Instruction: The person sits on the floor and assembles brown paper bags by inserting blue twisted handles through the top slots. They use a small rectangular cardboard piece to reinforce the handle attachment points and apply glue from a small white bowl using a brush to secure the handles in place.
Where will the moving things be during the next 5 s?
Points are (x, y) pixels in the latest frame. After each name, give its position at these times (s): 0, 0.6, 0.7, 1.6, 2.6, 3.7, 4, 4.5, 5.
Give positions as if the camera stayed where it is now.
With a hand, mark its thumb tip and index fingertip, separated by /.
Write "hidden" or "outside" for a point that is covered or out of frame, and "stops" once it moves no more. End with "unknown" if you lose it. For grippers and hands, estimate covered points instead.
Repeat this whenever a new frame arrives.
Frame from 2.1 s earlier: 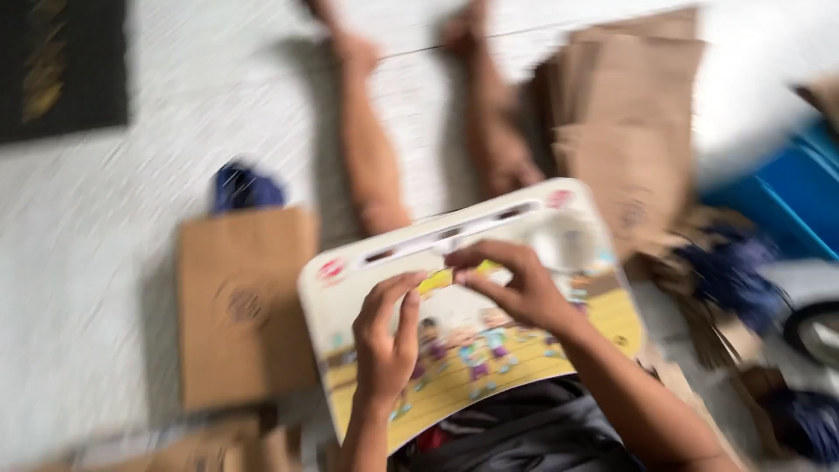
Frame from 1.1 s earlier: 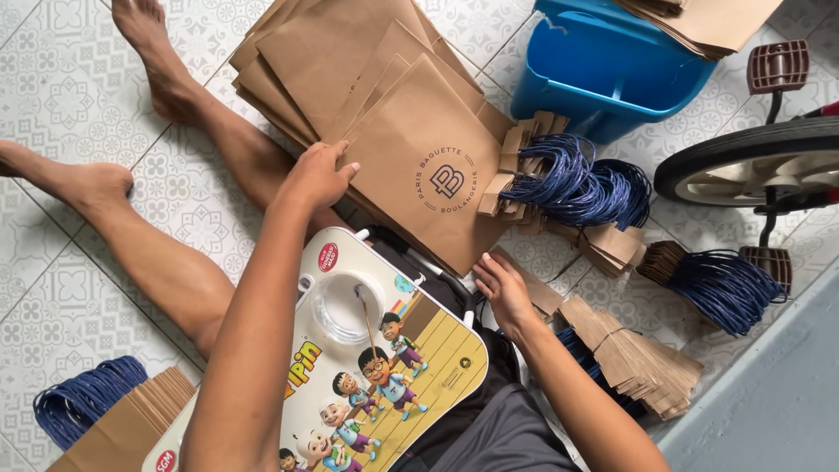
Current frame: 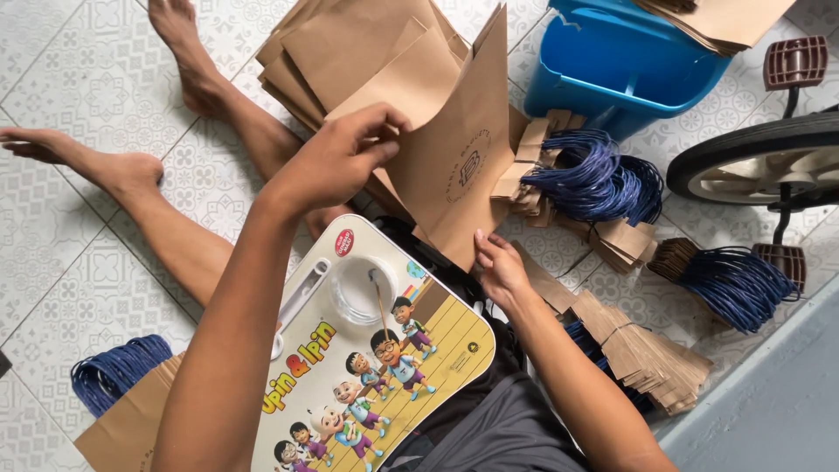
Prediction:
brown Paris Baguette paper bag: (454, 155) (446, 118) (425, 125) (316, 368) (295, 386) stops
blue twisted handle with cardboard strip: hidden hidden hidden hidden (547, 290) (544, 282) (545, 268) (434, 353) (225, 387)
left hand: (394, 141)/(410, 130) (194, 153)/(198, 126) (86, 198)/(77, 169) (163, 384)/(163, 366) (510, 334)/(520, 324) (523, 265)/(529, 257) (510, 278)/(517, 270) (441, 377)/(402, 328) (267, 362)/(286, 338)
right hand: (477, 228)/(486, 233) (502, 257)/(515, 245) (486, 273)/(516, 226) outside (558, 212)/(558, 197) (538, 274)/(534, 260) (549, 271)/(544, 258) (478, 320)/(486, 290) (380, 331)/(374, 274)

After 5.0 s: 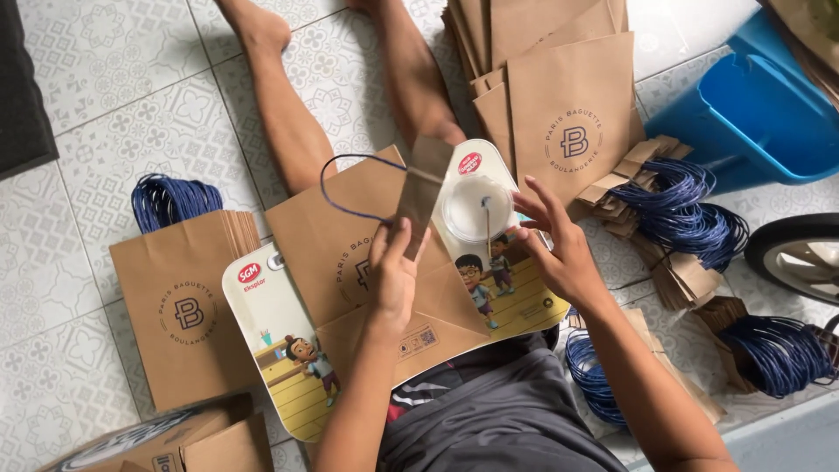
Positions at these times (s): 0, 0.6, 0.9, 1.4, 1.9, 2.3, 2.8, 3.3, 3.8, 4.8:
blue twisted handle with cardboard strip: (419, 194) (430, 208) (424, 210) (421, 211) (426, 212) (428, 213) (429, 212) (425, 206) (424, 256) (401, 272)
thin glue brush: (488, 227) (486, 227) (506, 204) (495, 170) (503, 172) (513, 179) (501, 175) (518, 192) (472, 253) (457, 284)
left hand: (404, 214)/(412, 208) (411, 220)/(417, 215) (412, 220)/(417, 218) (413, 222)/(417, 216) (413, 224)/(419, 217) (414, 226)/(420, 219) (414, 227)/(420, 221) (409, 229)/(414, 211) (407, 263)/(419, 241) (393, 267)/(403, 242)
right hand: (517, 229)/(530, 178) (492, 249)/(481, 250) (508, 206)/(504, 205) (495, 165)/(498, 164) (506, 164)/(516, 163) (517, 170)/(525, 171) (506, 171)/(504, 170) (546, 185)/(551, 179) (499, 258)/(508, 254) (468, 302)/(462, 300)

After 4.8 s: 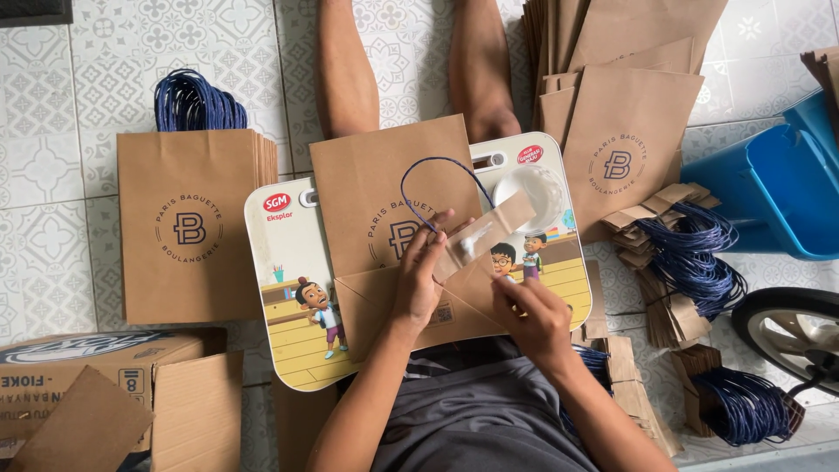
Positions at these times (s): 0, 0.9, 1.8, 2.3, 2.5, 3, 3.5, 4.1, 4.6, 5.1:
thin glue brush: (486, 269) (486, 267) (495, 263) (490, 268) (502, 262) (497, 266) (510, 262) (502, 268) (459, 287) (464, 292)
left hand: (441, 234)/(453, 212) (432, 230)/(448, 232) (423, 243)/(429, 253) (424, 240)/(431, 256) stops
right hand: (501, 288)/(497, 284) (503, 283)/(498, 280) (510, 284)/(509, 282) (508, 283)/(505, 283) (513, 282)/(510, 281) (519, 283)/(511, 282) (530, 276)/(523, 274) (516, 286)/(513, 285) (479, 309)/(474, 304) (478, 313)/(478, 308)

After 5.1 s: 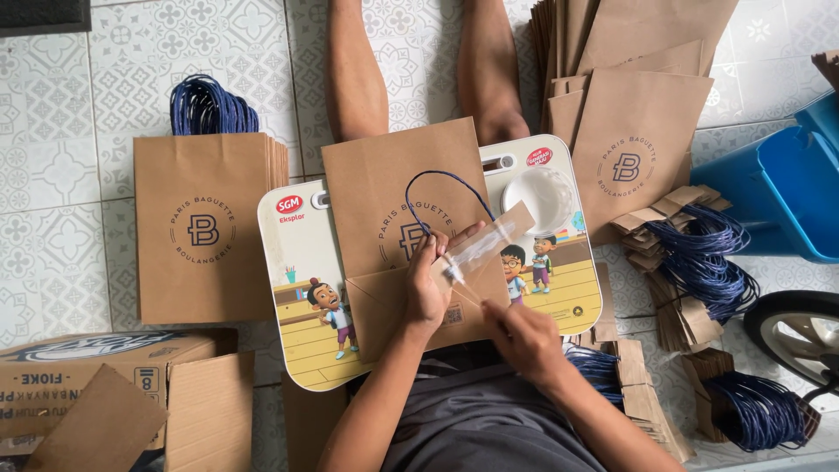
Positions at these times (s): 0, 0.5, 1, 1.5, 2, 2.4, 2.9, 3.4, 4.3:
thin glue brush: (473, 292) (504, 268) (516, 256) (501, 261) (477, 282) (515, 255) (522, 251) (462, 297) (527, 247)
right hand: (487, 313)/(487, 308) (523, 286)/(523, 285) (528, 274)/(526, 275) (519, 280)/(513, 277) (491, 298)/(488, 296) (530, 274)/(525, 268) (533, 271)/(531, 269) (475, 315)/(475, 310) (540, 264)/(537, 261)

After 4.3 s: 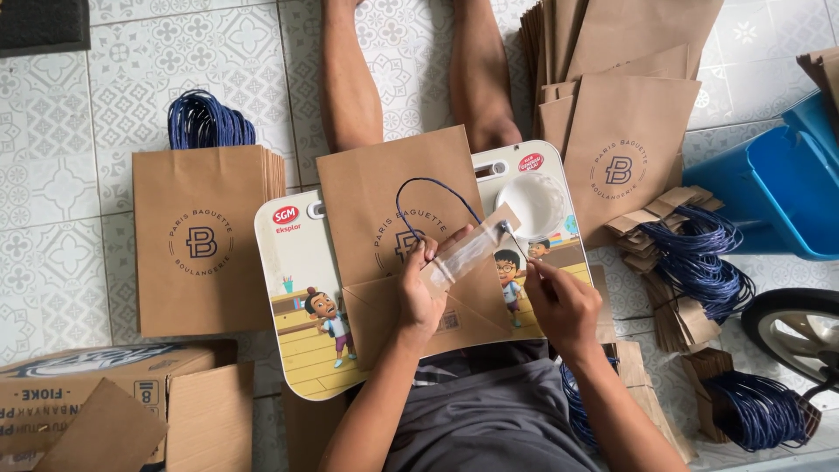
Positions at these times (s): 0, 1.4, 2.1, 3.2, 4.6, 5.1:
brown Paris Baguette paper bag: (412, 245) (412, 245) (412, 251) (429, 285) (413, 254) (413, 252)
blue twisted handle with cardboard strip: (471, 248) (504, 304) (510, 251) (446, 98) (410, 165) (394, 162)
thin glue brush: (520, 250) (564, 223) stops
left hand: (421, 244)/(424, 259) (428, 282)/(437, 311) (389, 177)/(380, 152) (378, 231)/(374, 236) (352, 188)/(356, 181) (333, 173)/(342, 169)
right hand: (533, 268)/(530, 265) (515, 332)/(510, 271) (520, 280)/(515, 220) (439, 149)/(438, 111) (417, 169)/(385, 158) (395, 158)/(387, 157)

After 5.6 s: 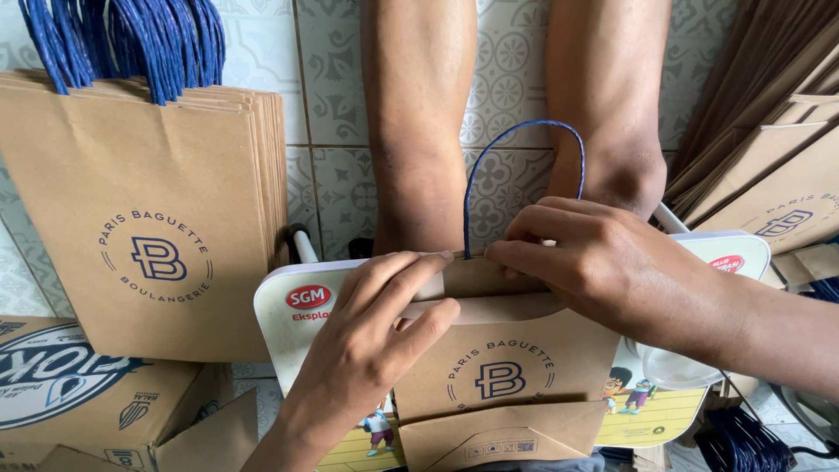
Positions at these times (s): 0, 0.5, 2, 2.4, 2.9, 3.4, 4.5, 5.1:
brown Paris Baguette paper bag: (499, 370) (501, 370) (513, 371) (514, 381) (516, 404) (522, 422) stops
blue twisted handle with cardboard strip: (509, 273) (506, 272) (510, 268) (509, 271) (509, 288) (512, 299) (515, 298) (519, 299)
left hand: (432, 304)/(444, 306) (431, 296)/(444, 304) (428, 284)/(439, 295) (432, 292)/(445, 299) (432, 307)/(447, 316) (431, 315)/(451, 327) (440, 326)/(456, 335) (441, 320)/(456, 336)
right hand: (512, 259)/(498, 258) (509, 265)/(488, 254) (628, 299)/(595, 278) (611, 301)/(592, 277) (594, 321)/(596, 296) (585, 329)/(587, 302) (576, 264)/(561, 262) (585, 258)/(566, 262)

